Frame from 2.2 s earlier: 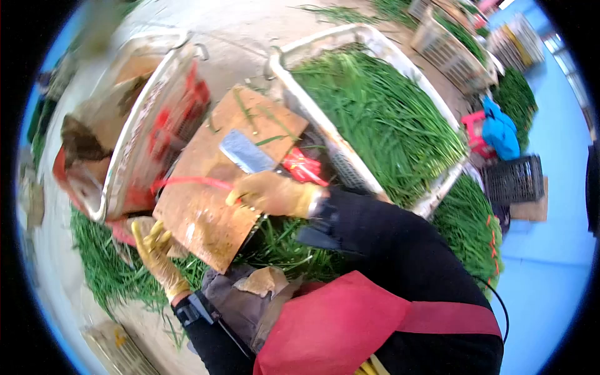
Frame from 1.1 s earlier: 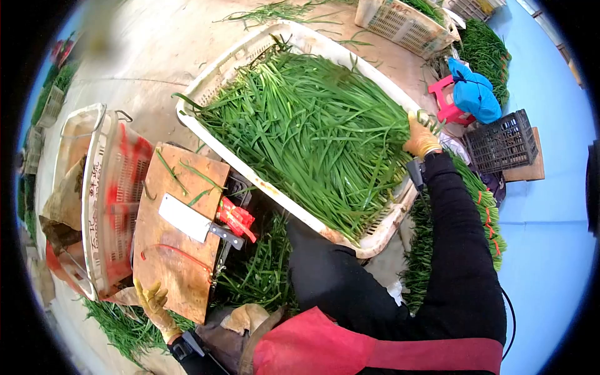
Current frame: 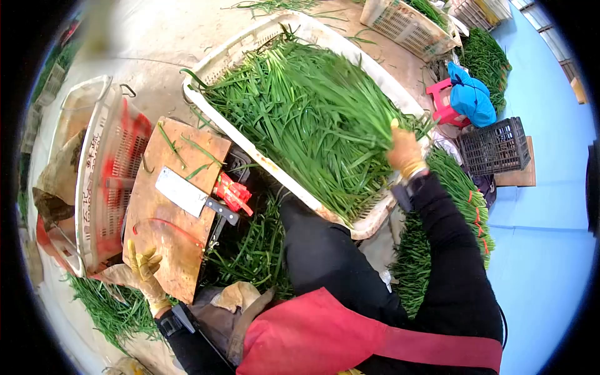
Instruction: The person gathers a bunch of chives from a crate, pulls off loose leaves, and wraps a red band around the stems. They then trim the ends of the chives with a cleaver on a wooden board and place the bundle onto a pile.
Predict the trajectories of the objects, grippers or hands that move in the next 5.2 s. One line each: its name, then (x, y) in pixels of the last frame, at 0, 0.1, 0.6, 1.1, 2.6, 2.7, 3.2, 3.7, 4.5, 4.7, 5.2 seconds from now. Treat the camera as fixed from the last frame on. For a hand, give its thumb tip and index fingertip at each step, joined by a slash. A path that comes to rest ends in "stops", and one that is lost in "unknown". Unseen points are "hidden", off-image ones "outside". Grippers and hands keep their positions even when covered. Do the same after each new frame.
bunch of green chives: (356, 101) (355, 102) (356, 106) (347, 106) (367, 86) (365, 95) (365, 113) (374, 119) (371, 119) (373, 114) (368, 118)
left hand: (136, 256)/(131, 242) (136, 256)/(131, 242) (138, 258)/(131, 242) (138, 258)/(131, 243) (138, 263)/(130, 247) (146, 257)/(139, 239) (348, 180)/(362, 127) (352, 192)/(369, 169) (350, 190)/(362, 173) stops
right hand: (389, 152)/(395, 126) (381, 164)/(392, 130) (382, 147)/(406, 117) (369, 156)/(390, 121) (397, 137)/(404, 122) (393, 136)/(399, 123) (370, 160)/(371, 145) (375, 161)/(373, 151) (366, 167)/(368, 155) (374, 165)/(375, 154) (373, 169)/(370, 163)

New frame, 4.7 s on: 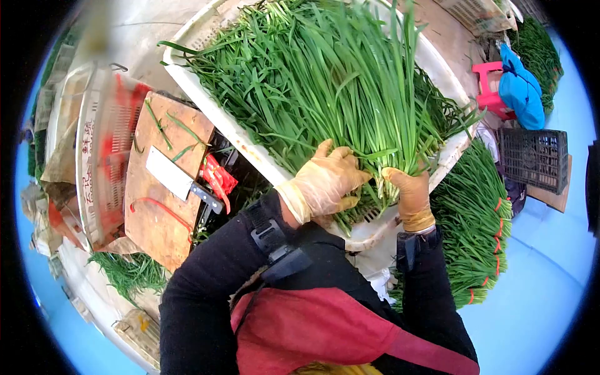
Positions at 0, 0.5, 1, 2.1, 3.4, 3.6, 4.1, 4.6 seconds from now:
bunch of green chives: (394, 105) (388, 108) (457, 92) (347, 164) (281, 216) (288, 217) (310, 193) (300, 183)
few loose chive leaves: hidden hidden hidden hidden (107, 312) (102, 318) (99, 354) hidden
left hand: (349, 198)/(369, 178) (351, 202)/(365, 177) (335, 205)/(349, 176) (105, 243)/(126, 203) (56, 304)/(59, 289) unknown
right hand: (388, 170)/(393, 152) (386, 174)/(385, 162) (456, 187)/(437, 156) (379, 286)/(373, 254) (354, 300)/(347, 268) (354, 298)/(347, 269) (360, 273)/(357, 252) (359, 269)/(354, 251)

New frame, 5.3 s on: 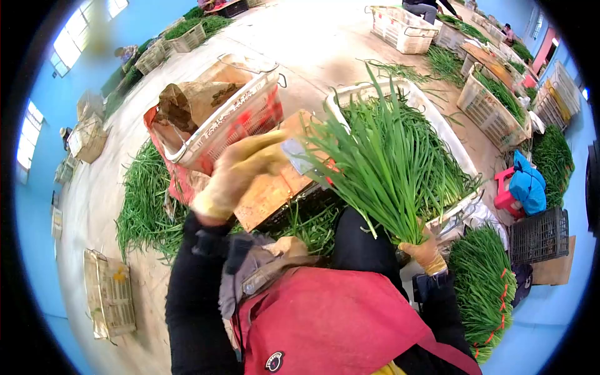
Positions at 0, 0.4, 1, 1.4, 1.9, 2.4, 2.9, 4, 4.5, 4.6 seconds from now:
bunch of green chives: (384, 173) (360, 195) (351, 192) (376, 173) (252, 212) (222, 250) (220, 248) (216, 248) (205, 236) (202, 231)
single chive stalk: hidden hidden (302, 215) (229, 261) (219, 274) (220, 276) hidden hidden hidden hidden
left hand: (274, 149)/(282, 135) (342, 134)/(349, 137) (266, 234)/(272, 225) (153, 251)/(161, 248) (173, 292)/(179, 284) (196, 310)/(191, 297) (232, 285)/(226, 279) (170, 330)/(154, 318) (197, 276)/(178, 230) (192, 272)/(171, 221)
right hand: (400, 246)/(408, 217) (397, 246)/(399, 213) (396, 241)/(396, 210) (397, 228)/(398, 212) (287, 257)/(283, 235) (266, 273)/(258, 246) (261, 274)/(255, 248) (255, 277)/(249, 256) (260, 275)/(258, 255) (259, 275)/(257, 254)

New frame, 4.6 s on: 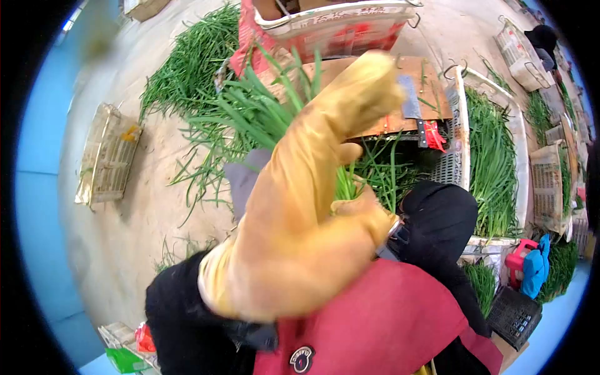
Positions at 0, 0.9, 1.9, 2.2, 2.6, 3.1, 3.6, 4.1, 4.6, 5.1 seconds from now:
bunch of green chives: (281, 117) (302, 135) (317, 134) (313, 132) (312, 132) (271, 164) (269, 160) (288, 188) (304, 188) (281, 184)
left hand: (383, 206)/(367, 78) (549, 212)/(553, 110) (293, 183)/(309, 180) (284, 180)/(294, 181) (223, 182)/(207, 167) (268, 188)/(305, 142) (224, 177)/(265, 115) (252, 187)/(272, 131) (256, 177)/(240, 177) (232, 169)/(235, 160)
right hand: (331, 204)/(337, 177) (332, 202)/(336, 178) (344, 204)/(337, 174) (344, 202)/(339, 178) (346, 202)/(340, 178) (354, 221)/(335, 173) (371, 223)/(352, 179) (359, 232)/(346, 212) (396, 198)/(405, 192) (410, 190)/(404, 160)

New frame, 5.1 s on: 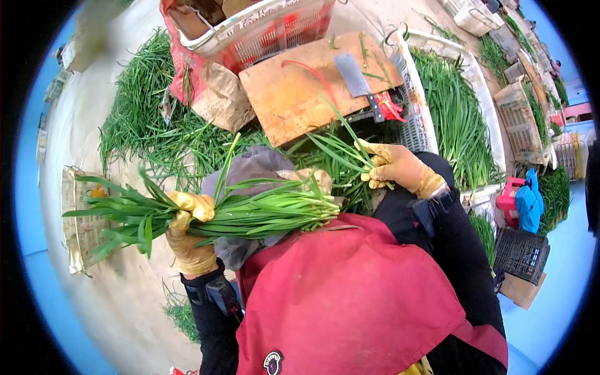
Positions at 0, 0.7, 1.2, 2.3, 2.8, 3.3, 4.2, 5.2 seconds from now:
bunch of green chives: (234, 214) (213, 212) (219, 234) (213, 238) (219, 236) (232, 232) (219, 214) (219, 214)
left hand: (183, 216)/(186, 204) (181, 215)/(183, 166) (200, 266)/(210, 260) (186, 270)/(200, 253) (180, 262)/(187, 250) (180, 264)/(186, 250) (158, 232)/(163, 217) (158, 232)/(162, 215)
right hand: (373, 174)/(359, 144) (293, 200)/(279, 186) (321, 173)/(308, 164) (261, 173)/(251, 176) (337, 166)/(332, 163) (282, 185)/(283, 179) (304, 166)/(295, 139) (326, 168)/(322, 160)

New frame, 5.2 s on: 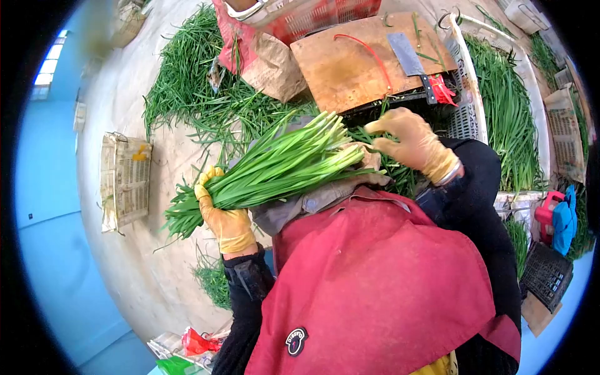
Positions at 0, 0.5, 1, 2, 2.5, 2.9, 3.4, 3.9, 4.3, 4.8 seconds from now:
bunch of green chives: (262, 176) (260, 176) (265, 175) (265, 179) (267, 163) (265, 168) (269, 177) (273, 178) (274, 169) (295, 156)
left hand: (197, 189)/(203, 173) (194, 191)/(202, 175) (196, 190)/(203, 176) (193, 197)/(198, 182) (213, 152)/(226, 134) (220, 162)/(229, 165) (215, 181)/(228, 179) (211, 187)/(222, 186) (209, 180)/(215, 176) (229, 168)/(228, 175)
right hand: (377, 140)/(373, 132) (354, 147)/(364, 149) (343, 146)/(331, 126) (437, 103)/(427, 106) (360, 122)/(350, 117) (383, 136)/(377, 136) (396, 150)/(392, 150) (361, 155)/(355, 148) (364, 94)/(358, 92) (338, 102)/(322, 84)

